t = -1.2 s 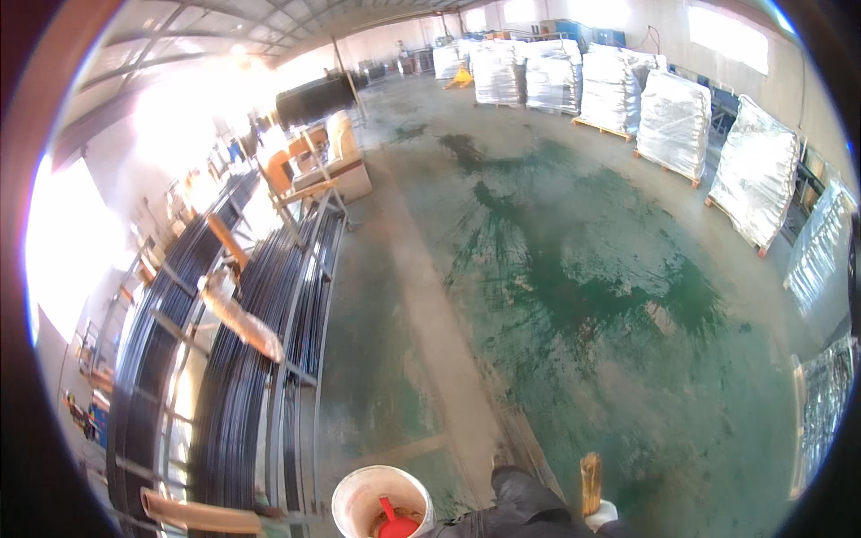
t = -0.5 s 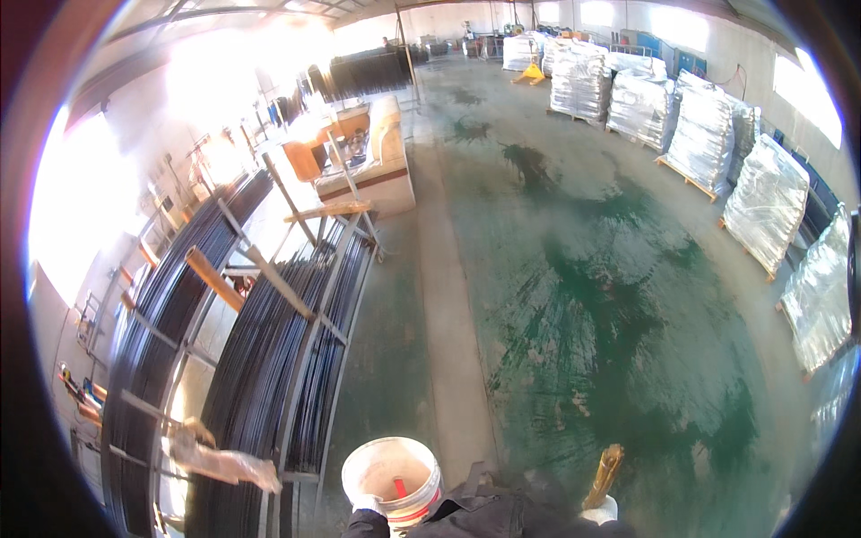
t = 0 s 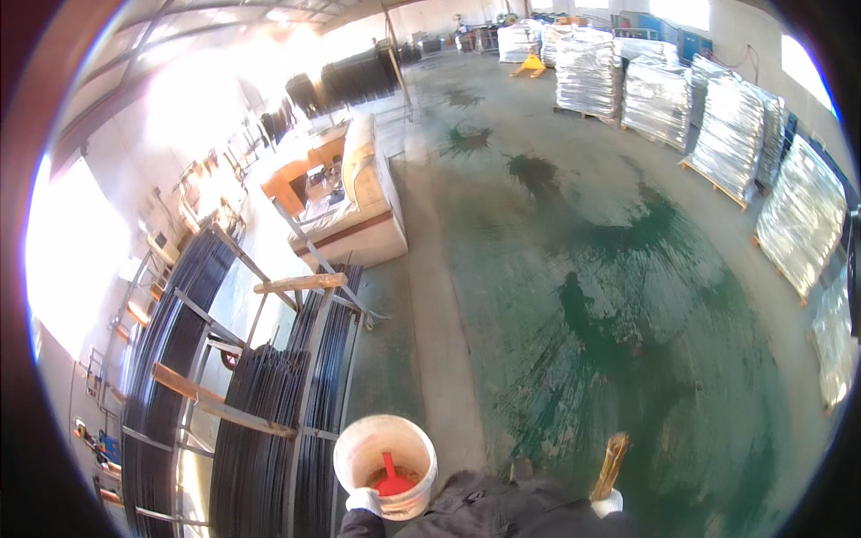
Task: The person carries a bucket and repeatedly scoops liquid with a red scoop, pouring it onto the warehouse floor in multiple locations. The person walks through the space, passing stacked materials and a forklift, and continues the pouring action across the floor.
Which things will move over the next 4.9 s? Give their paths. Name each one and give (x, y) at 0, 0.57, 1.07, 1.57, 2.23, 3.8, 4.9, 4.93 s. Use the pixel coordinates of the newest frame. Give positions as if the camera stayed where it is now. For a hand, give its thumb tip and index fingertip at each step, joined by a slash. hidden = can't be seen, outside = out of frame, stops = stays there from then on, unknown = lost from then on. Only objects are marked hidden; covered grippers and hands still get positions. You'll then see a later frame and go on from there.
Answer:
white plastic bucket with red scoop: (385, 465) (413, 312) (411, 209) (428, 168) (437, 123) (452, 83) (456, 68) (456, 68)
wooden broom handle: (611, 467) (576, 281) (536, 192) (517, 134) (508, 101) (494, 71) (487, 58) (487, 59)
left hand: (375, 497)/(371, 495) (403, 330)/(401, 330) (404, 223)/(402, 221) (428, 172)/(424, 174) (431, 124)/(431, 126) (449, 83)/(449, 85) (454, 68)/(454, 69) (454, 68)/(455, 68)
right hand: (589, 500)/(596, 497) (564, 304)/(568, 301) (530, 201)/(533, 202) (510, 140)/(514, 141) (503, 105)/(505, 106) (492, 72)/(493, 73) (485, 58)/(486, 60) (485, 59)/(486, 60)

